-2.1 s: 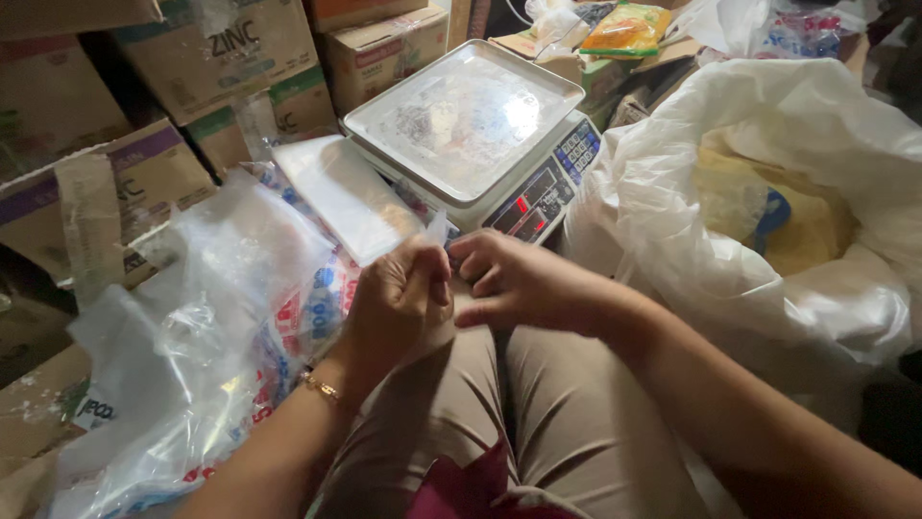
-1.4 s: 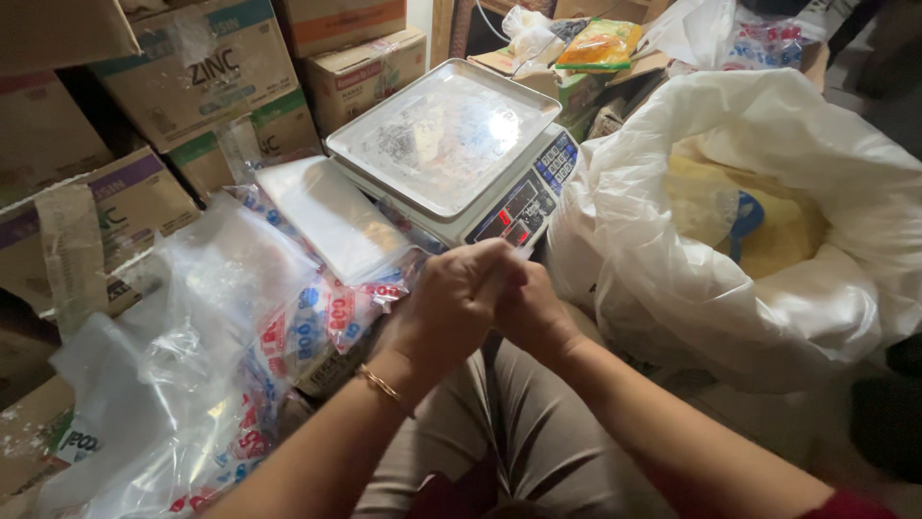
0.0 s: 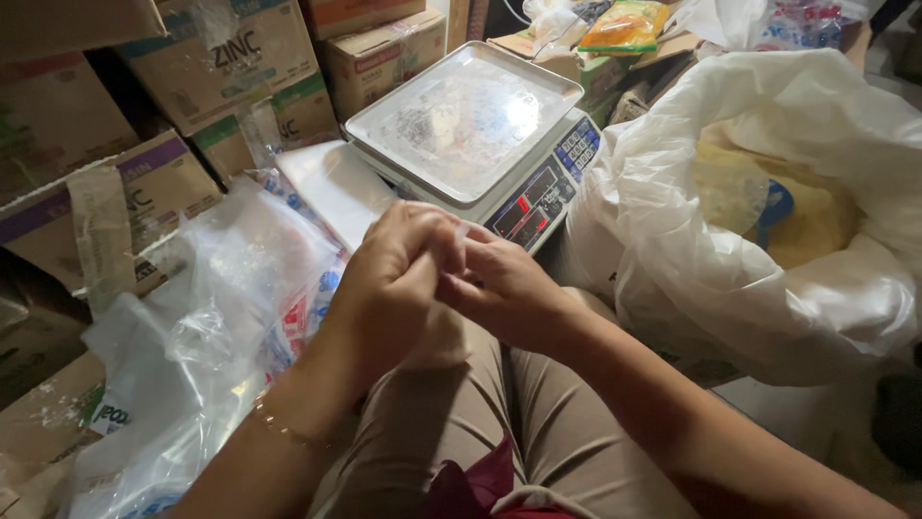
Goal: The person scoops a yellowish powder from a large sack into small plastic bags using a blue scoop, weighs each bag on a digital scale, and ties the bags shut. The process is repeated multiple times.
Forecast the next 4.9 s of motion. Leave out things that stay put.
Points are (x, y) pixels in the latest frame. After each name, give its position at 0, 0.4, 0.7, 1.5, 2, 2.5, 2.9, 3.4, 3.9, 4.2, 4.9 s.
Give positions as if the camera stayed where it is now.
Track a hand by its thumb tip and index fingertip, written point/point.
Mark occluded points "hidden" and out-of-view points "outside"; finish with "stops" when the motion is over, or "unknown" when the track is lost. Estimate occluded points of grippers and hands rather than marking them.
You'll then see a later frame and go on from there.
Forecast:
small clear plastic bag of yellow powder: (436, 339) (431, 354) (435, 349) (453, 337) (473, 280) (496, 329) (444, 367) (420, 383) (430, 374) (433, 369) (424, 364)
left hand: (435, 250)/(447, 266) (448, 336)/(448, 273) (462, 315)/(461, 333) (464, 321)/(457, 327) (493, 221)/(476, 224) (497, 251)/(481, 251) (425, 307)/(429, 314) (424, 306)/(428, 303) (442, 311)/(436, 291) (443, 312)/(445, 278) (421, 298)/(417, 272)
right hand: (435, 280)/(418, 257) (418, 307)/(417, 303) (456, 265)/(481, 268) (494, 302)/(502, 313) (527, 259)/(532, 290) (513, 245)/(524, 254) (456, 329)/(460, 331) (426, 328)/(442, 317) (449, 316)/(458, 304) (455, 316)/(453, 302) (435, 314)/(450, 299)

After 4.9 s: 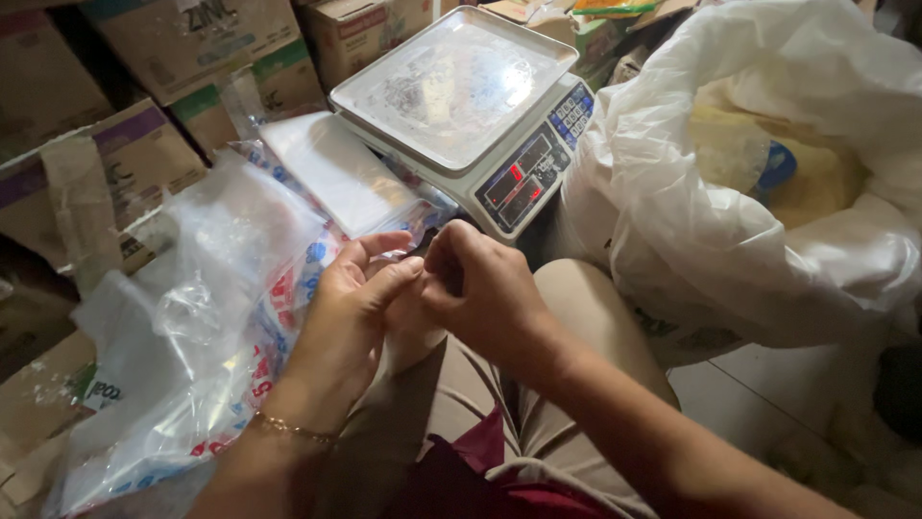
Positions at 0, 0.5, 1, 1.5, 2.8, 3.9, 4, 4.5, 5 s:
small clear plastic bag of yellow powder: (413, 329) (423, 327) (426, 324) (438, 318) (661, 337) hidden hidden hidden hidden
left hand: (409, 263)/(406, 238) (419, 279)/(438, 280) (413, 276)/(436, 275) (425, 271)/(447, 273) (646, 374)/(639, 298) (646, 395)/(661, 368) (641, 398)/(659, 371) (636, 397)/(654, 376) (638, 397)/(650, 375)
right hand: (423, 278)/(438, 262) (426, 265)/(440, 243) (422, 258)/(422, 280) (430, 240)/(422, 255) (689, 319)/(613, 326) (715, 393)/(691, 391) (682, 403)/(680, 399) (663, 399)/(656, 384) (668, 381)/(653, 380)

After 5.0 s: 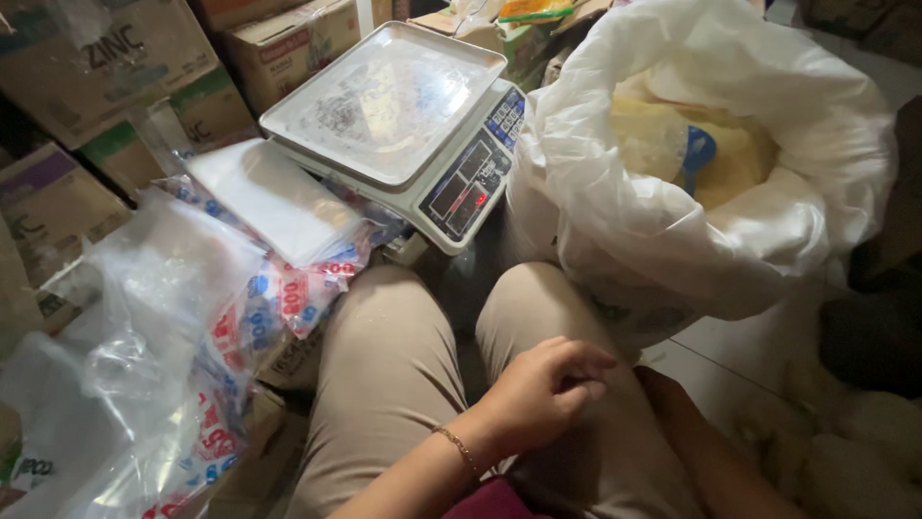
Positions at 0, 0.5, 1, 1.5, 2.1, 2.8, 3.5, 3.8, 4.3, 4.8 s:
small clear plastic bag: hidden hidden hidden hidden hidden hidden hidden hidden (302, 199) (468, 295)
left hand: (596, 389)/(607, 366) (572, 370)/(591, 344) (296, 287)/(312, 276) (358, 344)/(304, 344) (401, 306)/(376, 273) (373, 266)/(373, 248) (332, 252)/(340, 238) (338, 241)/(340, 234) (286, 144)/(287, 160) (485, 251)/(474, 236)
right hand: (635, 370)/(621, 370) (615, 326)/(611, 316) (347, 484)/(301, 450) (484, 292)/(448, 289) (485, 294)/(450, 289) (569, 169)/(535, 158) (654, 109)/(663, 79) (509, 224)/(494, 209) (455, 306)/(449, 282) (512, 263)/(492, 218)

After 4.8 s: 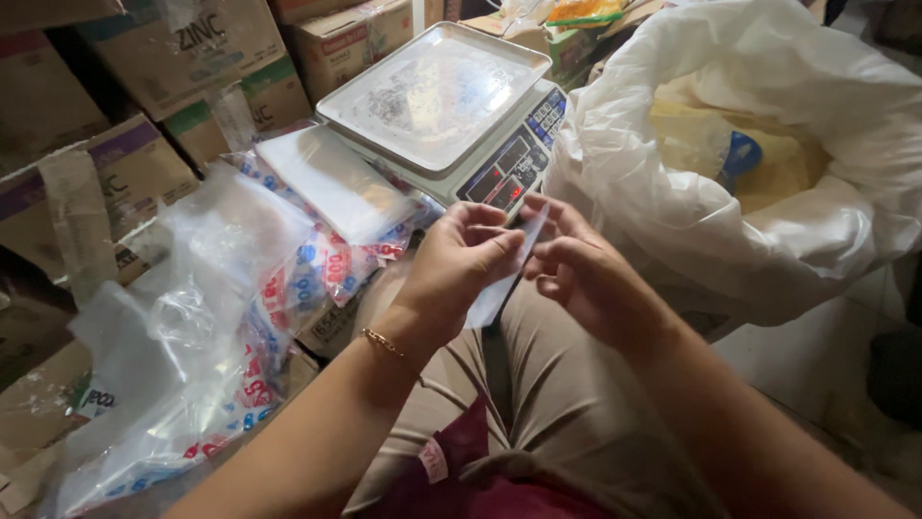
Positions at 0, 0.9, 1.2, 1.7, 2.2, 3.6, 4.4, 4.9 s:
small clear plastic bag: (498, 274) (529, 281) (532, 282) (544, 273) (544, 264) (526, 264) (521, 250) (522, 226)
translucent plastic container: (691, 143) (691, 143) (691, 143) (691, 143) (691, 143) (669, 125) (673, 133) (682, 125)
left hand: (517, 231)/(507, 218) (527, 234)/(522, 234) (528, 221)/(544, 239) (526, 245)/(519, 260) (523, 252)/(546, 238) (502, 262)/(520, 246) (500, 248)/(518, 236) (503, 229)/(516, 208)
right hand: (542, 245)/(525, 203) (522, 246)/(541, 228) (546, 246)/(547, 238) (574, 230)/(561, 200) (573, 257)/(549, 235) (657, 157)/(673, 113) (671, 168)/(689, 134) (683, 142)/(666, 158)

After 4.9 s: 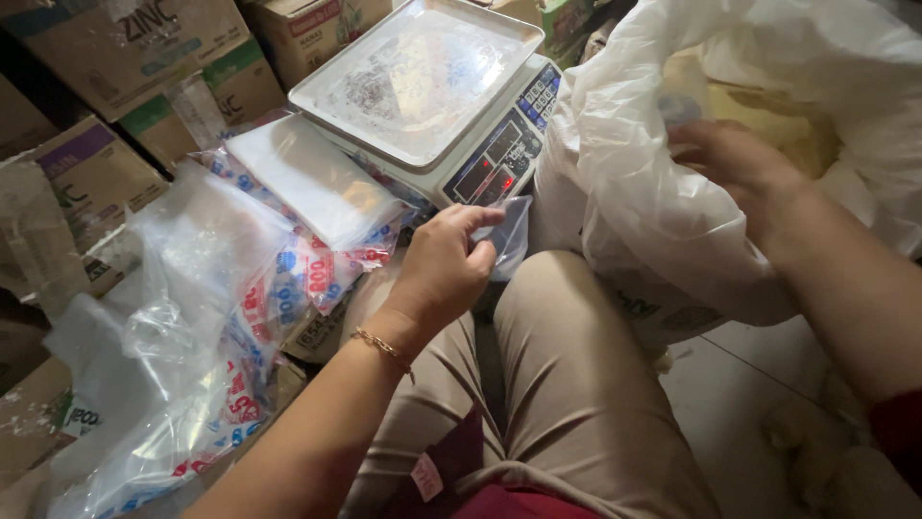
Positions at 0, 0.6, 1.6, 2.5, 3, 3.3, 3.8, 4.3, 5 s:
small clear plastic bag: (504, 238) (514, 209) (488, 253) (510, 186) (532, 190) (535, 192) (494, 128) (415, 14) (424, 105)
translucent plastic container: (680, 112) (768, 75) (590, 247) (681, 84) (647, 70) (647, 70) (819, 70) (825, 149) (769, 119)
left hand: (483, 242)/(497, 217) (505, 206)/(508, 184) (479, 223)/(482, 193) (563, 107)/(566, 103) (551, 113)/(563, 113) (552, 111)/(561, 111) (502, 17)/(496, 20) outside (415, 117)/(425, 78)
right hand: (680, 132)/(662, 147) (809, 119)/(762, 106) (624, 271)/(647, 197) (695, 90)/outside (643, 62)/(682, 55) (640, 66)/(692, 51) (837, 92)/(890, 59) (776, 154)/(872, 121) (750, 130)/(859, 69)

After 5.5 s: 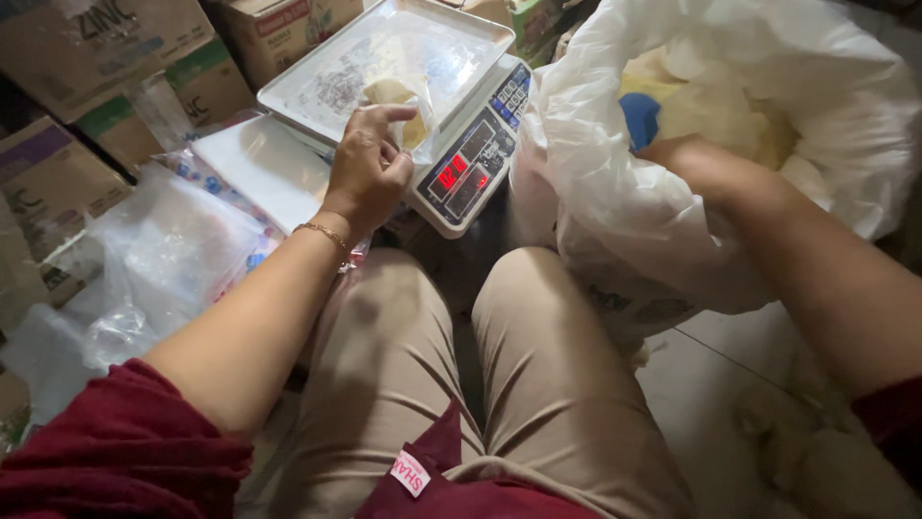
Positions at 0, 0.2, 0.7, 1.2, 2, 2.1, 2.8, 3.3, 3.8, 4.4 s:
small clear plastic bag: (399, 115) (401, 118) (407, 126) (406, 121) (394, 101) (393, 100) (384, 111) (380, 114) (366, 103) (380, 102)
blue plastic scoop: (640, 118) (631, 117) (627, 94) (618, 122) (689, 65) (700, 51) (316, 135) (325, 184) (345, 99) (354, 95)
left hand: (401, 153)/(408, 113) (382, 129)/(376, 97) (373, 147)/(418, 90) (375, 124)/(409, 73) (410, 184)/(412, 152) (412, 188)/(414, 153) (412, 199)/(419, 156) (412, 192)/(411, 146) (410, 157)/(402, 106) (414, 180)/(403, 134)
right hand: (626, 169)/(625, 176) (620, 170)/(624, 173) (638, 153)/(672, 149) (634, 150)/(645, 165) (768, 118)/(729, 151) (779, 112)/(736, 142) (579, 153)/(547, 164) (498, 186)/(487, 203) (461, 102)/(446, 117) (463, 99)/(473, 103)

